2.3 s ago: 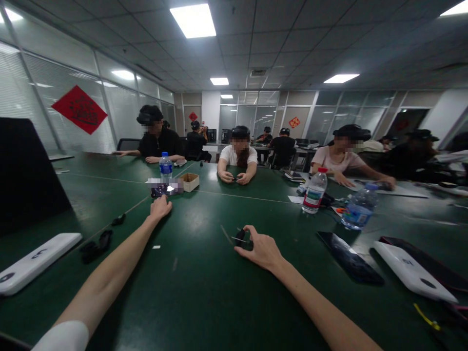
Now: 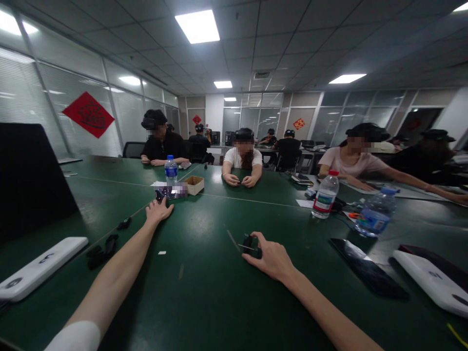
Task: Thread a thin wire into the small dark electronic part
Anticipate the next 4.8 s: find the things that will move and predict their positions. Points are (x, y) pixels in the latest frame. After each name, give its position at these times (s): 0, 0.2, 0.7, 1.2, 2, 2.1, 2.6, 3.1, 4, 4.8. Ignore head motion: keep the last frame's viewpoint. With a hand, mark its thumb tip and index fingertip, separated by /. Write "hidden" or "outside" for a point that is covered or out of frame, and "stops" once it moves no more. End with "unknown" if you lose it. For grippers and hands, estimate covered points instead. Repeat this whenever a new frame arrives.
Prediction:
small dark electronic part: (249, 244) (250, 243) (250, 243) (245, 240) (236, 237) (235, 240) (233, 242) (235, 242) (231, 241) (237, 243)
left hand: (174, 203)/(165, 198) (173, 204)/(165, 199) (173, 205)/(166, 202) (180, 201)/(182, 207) (237, 230)/(237, 236) (237, 230)/(237, 233) (235, 231)/(241, 235) (235, 231)/(238, 233) (234, 230)/(233, 229) (238, 234)/(237, 233)

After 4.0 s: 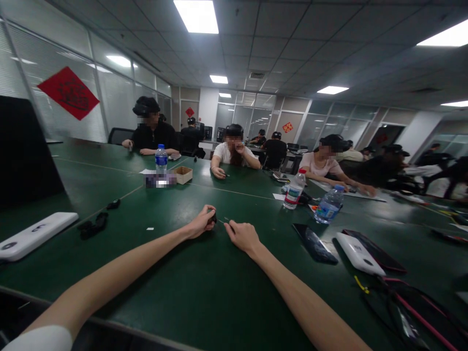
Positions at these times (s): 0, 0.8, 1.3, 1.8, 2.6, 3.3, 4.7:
left hand: (216, 208)/(216, 209) (219, 212)/(218, 212) (216, 209)/(218, 212) (222, 216)/(219, 213) (216, 211)/(220, 216) (222, 216)/(219, 224) (215, 207)/(216, 219)

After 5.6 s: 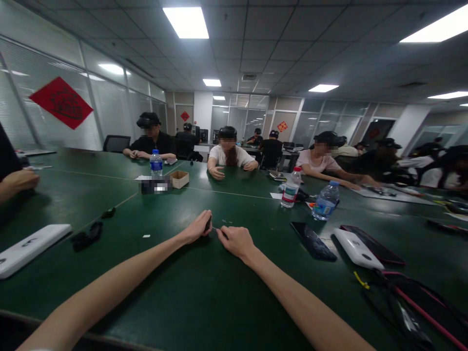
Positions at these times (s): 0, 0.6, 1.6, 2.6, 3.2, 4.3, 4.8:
thin metal wire tool: (216, 229) (216, 226) (216, 229) (217, 228) (227, 216) (218, 227) (218, 226)
right hand: (219, 231)/(224, 234) (220, 229)/(225, 233) (219, 232)/(224, 235) (220, 229)/(225, 234) (229, 221)/(231, 226) (222, 231)/(227, 233) (225, 226)/(229, 228)

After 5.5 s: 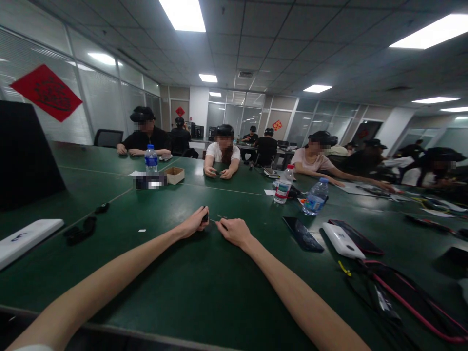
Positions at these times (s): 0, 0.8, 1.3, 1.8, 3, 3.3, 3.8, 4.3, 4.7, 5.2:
thin metal wire tool: (214, 221) (214, 221) (223, 211) (215, 221) (221, 215) (215, 220) (216, 223) (225, 212) (215, 222) (215, 222)
right hand: (218, 224)/(223, 227) (218, 224)/(223, 227) (225, 216)/(229, 220) (218, 224)/(223, 227) (224, 218)/(228, 223) (219, 224)/(224, 227) (220, 225)/(225, 227) (227, 214)/(230, 219) (220, 223)/(224, 226) (220, 224)/(225, 227)

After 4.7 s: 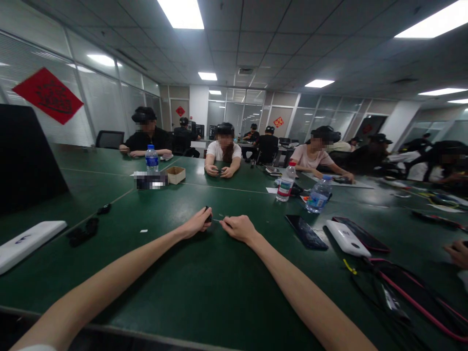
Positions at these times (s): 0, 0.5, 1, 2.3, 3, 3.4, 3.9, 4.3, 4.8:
thin metal wire tool: (217, 220) (217, 221) (218, 221) (218, 221) (219, 220) (218, 220) (219, 220) (219, 220) (224, 213)

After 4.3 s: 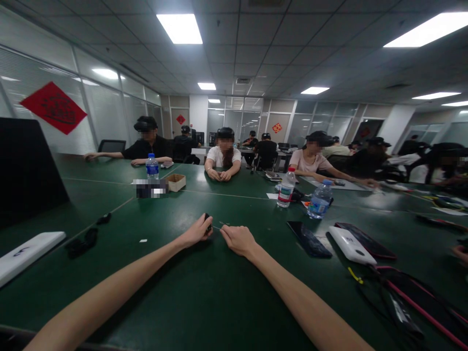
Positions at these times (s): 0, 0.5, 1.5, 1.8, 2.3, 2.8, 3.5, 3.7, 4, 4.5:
small dark electronic part: (208, 222) (208, 226) (209, 227) (209, 227) (211, 229) (209, 228) (210, 231) (209, 227) (209, 227) (211, 232)
thin metal wire tool: (218, 229) (223, 222) (218, 231) (218, 231) (225, 220) (217, 231) (226, 221) (219, 229) stops
right hand: (221, 232)/(224, 233) (227, 225)/(229, 228) (221, 233)/(225, 236) (222, 233)/(226, 235) (227, 225)/(229, 229) (221, 233)/(226, 237) (231, 223)/(233, 227) (223, 232)/(228, 235) stops

